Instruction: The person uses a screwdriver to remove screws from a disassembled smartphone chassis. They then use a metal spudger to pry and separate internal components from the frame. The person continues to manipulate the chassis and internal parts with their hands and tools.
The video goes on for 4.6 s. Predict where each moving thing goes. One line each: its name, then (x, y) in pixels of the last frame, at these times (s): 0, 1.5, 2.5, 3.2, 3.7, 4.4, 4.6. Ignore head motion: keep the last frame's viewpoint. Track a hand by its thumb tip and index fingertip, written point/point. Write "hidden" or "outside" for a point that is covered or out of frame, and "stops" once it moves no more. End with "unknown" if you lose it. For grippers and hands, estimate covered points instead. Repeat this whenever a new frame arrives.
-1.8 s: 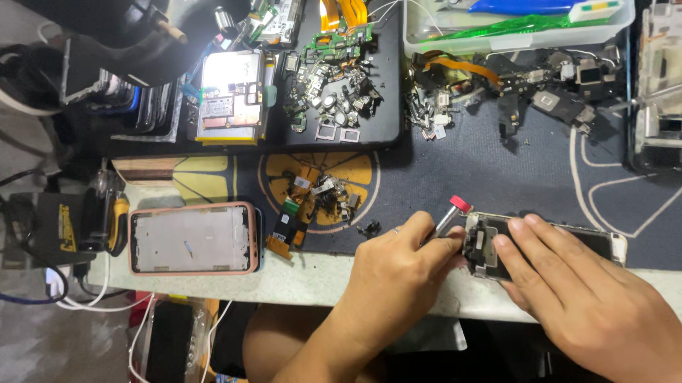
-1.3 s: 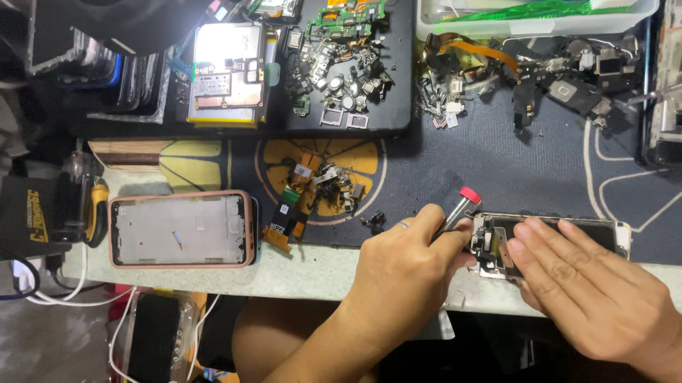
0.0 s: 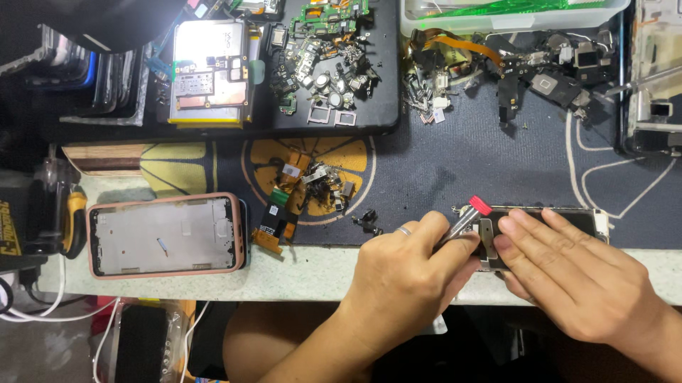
precision screwdriver with red cap: (454, 231) (441, 214) (470, 214) (488, 200) stops
metal spudger: (654, 78) (654, 78) (654, 78) (654, 78) outside (406, 284) (422, 287)
white-edged smartphone chassis with black interior: (533, 240) (534, 239) (539, 238) (547, 244) (551, 230) (549, 240) (541, 239)
left hand: (473, 264)/(474, 240) (470, 266)/(467, 231) (465, 230)/(489, 199) (528, 186)/(543, 175) outside (457, 264)/(457, 266) (454, 280)/(449, 277)
right hand: (506, 258)/(505, 229) (505, 265)/(508, 239) (514, 273)/(504, 244) (519, 279)/(508, 249) (496, 279)/(475, 246) (503, 277)/(508, 245) (503, 276)/(507, 246)

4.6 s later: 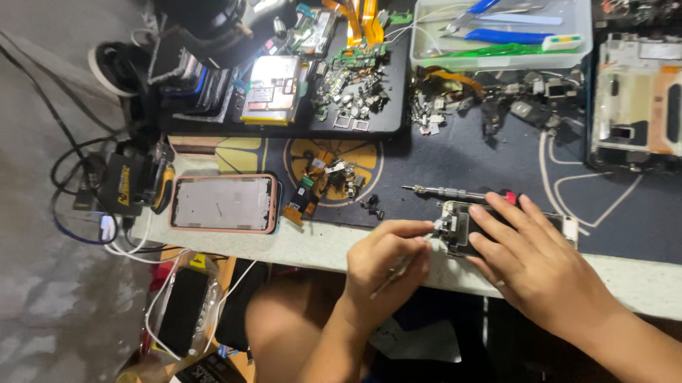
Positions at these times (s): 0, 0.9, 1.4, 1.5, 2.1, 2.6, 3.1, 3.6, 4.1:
metal spudger: (405, 263) (429, 258) (445, 267) (445, 267) (445, 263) (447, 263) (445, 267) (444, 261) (412, 242)
left hand: (426, 251)/(419, 245) (440, 267)/(434, 258) (446, 275)/(432, 274) (447, 265)/(436, 268) (450, 273)/(430, 269) (450, 273)/(433, 265) (444, 285)/(427, 264) (445, 274)/(427, 270) (419, 248)/(412, 248)

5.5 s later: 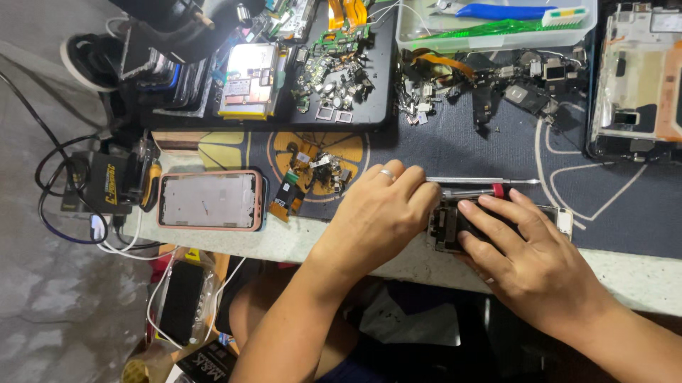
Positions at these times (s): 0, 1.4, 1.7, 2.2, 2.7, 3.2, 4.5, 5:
precision screwdriver with red cap: (452, 194) (426, 200) (427, 199) (428, 210) (426, 207) (423, 204) (398, 243) (403, 250)
left hand: (426, 204)/(425, 198) (435, 211)/(411, 189) (434, 209)/(413, 191) (430, 210)/(417, 197) (443, 204)/(422, 192) (440, 204)/(412, 192) (400, 251)/(398, 237) (406, 265)/(409, 241)

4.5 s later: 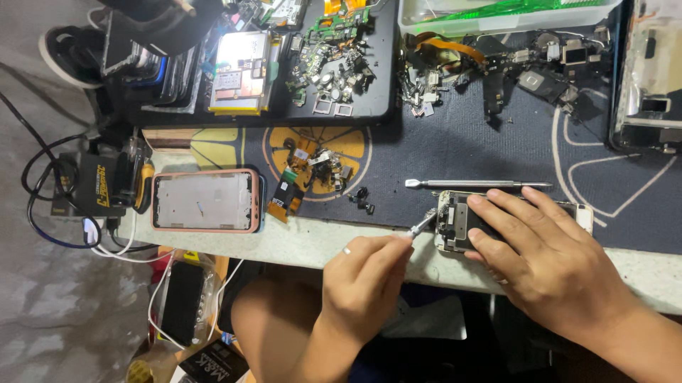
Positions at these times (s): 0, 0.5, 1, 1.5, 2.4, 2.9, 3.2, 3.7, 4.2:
precision screwdriver with red cap: (403, 242) (406, 251) (421, 251) (416, 247) (405, 197) (418, 208) (405, 207) (413, 204) hidden
left hand: (405, 252)/(403, 237) (412, 266)/(415, 242) (424, 275)/(421, 242) (415, 271)/(417, 244) (426, 199)/(390, 188) (436, 212)/(402, 200) (423, 209)/(392, 195) (427, 206)/(402, 194) (442, 207)/(441, 190)

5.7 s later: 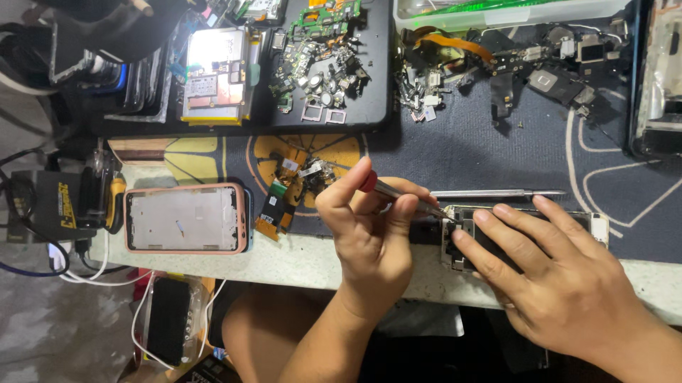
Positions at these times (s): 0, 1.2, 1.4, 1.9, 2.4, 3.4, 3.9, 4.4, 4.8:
precision screwdriver with red cap: (400, 196) (393, 192) (391, 195) (408, 230) (455, 166) (432, 157) (452, 169) (421, 158) (316, 160)
left hand: (411, 201)/(371, 173) (396, 189)/(356, 159) (393, 190)/(353, 162) (422, 233)/(410, 214) (463, 160)/(451, 102) (441, 151)/(421, 96) (462, 169)/(457, 108) (424, 145)/(403, 85) (312, 162)/(252, 134)
right hand: (489, 272)/(458, 234) (489, 271)/(473, 233) (487, 270)/(473, 234) (491, 273)/(474, 233) (499, 275)/(472, 239) (485, 273)/(475, 233) (485, 272)/(471, 232) (498, 281)/(457, 243) (512, 280)/(453, 240)

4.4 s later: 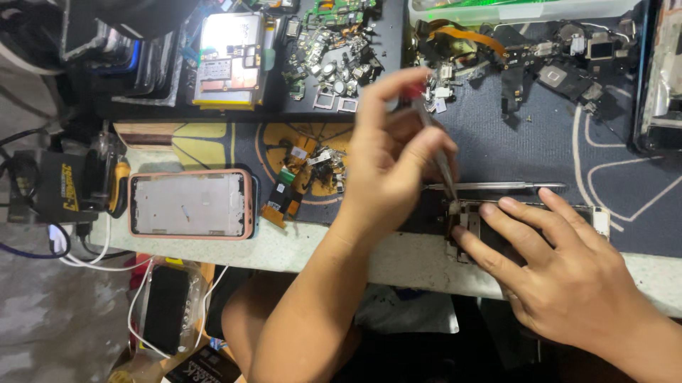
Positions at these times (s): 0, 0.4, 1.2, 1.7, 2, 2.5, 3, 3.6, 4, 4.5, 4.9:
precision screwdriver with red cap: (435, 147) (335, 143) (429, 231) (433, 226) (430, 221) (429, 218) (428, 247) (457, 270) (453, 274) (453, 284) (450, 284)
white-edged smartphone chassis with black interior: (529, 234) (529, 238) (533, 237) (534, 236) (531, 237) (526, 239) (536, 246) (538, 242) (534, 240) stops
left hand: (438, 134)/(420, 74) (331, 143)/(273, 115) (453, 239)/(435, 193) (455, 224)/(435, 231) (447, 224)/(434, 230) (449, 225)/(436, 221) (446, 252)/(439, 244) (442, 266)/(456, 220) (447, 269)/(456, 225) (448, 273)/(457, 240) (445, 271)/(451, 242)
right hand: (502, 271)/(464, 233) (518, 270)/(462, 229) (491, 274)/(466, 238) (492, 273)/(466, 236) (508, 275)/(468, 236) (506, 280)/(510, 230) (513, 286)/(507, 235) (512, 275)/(510, 235) (509, 273)/(508, 233) (512, 275)/(509, 229) (515, 270)/(510, 227)

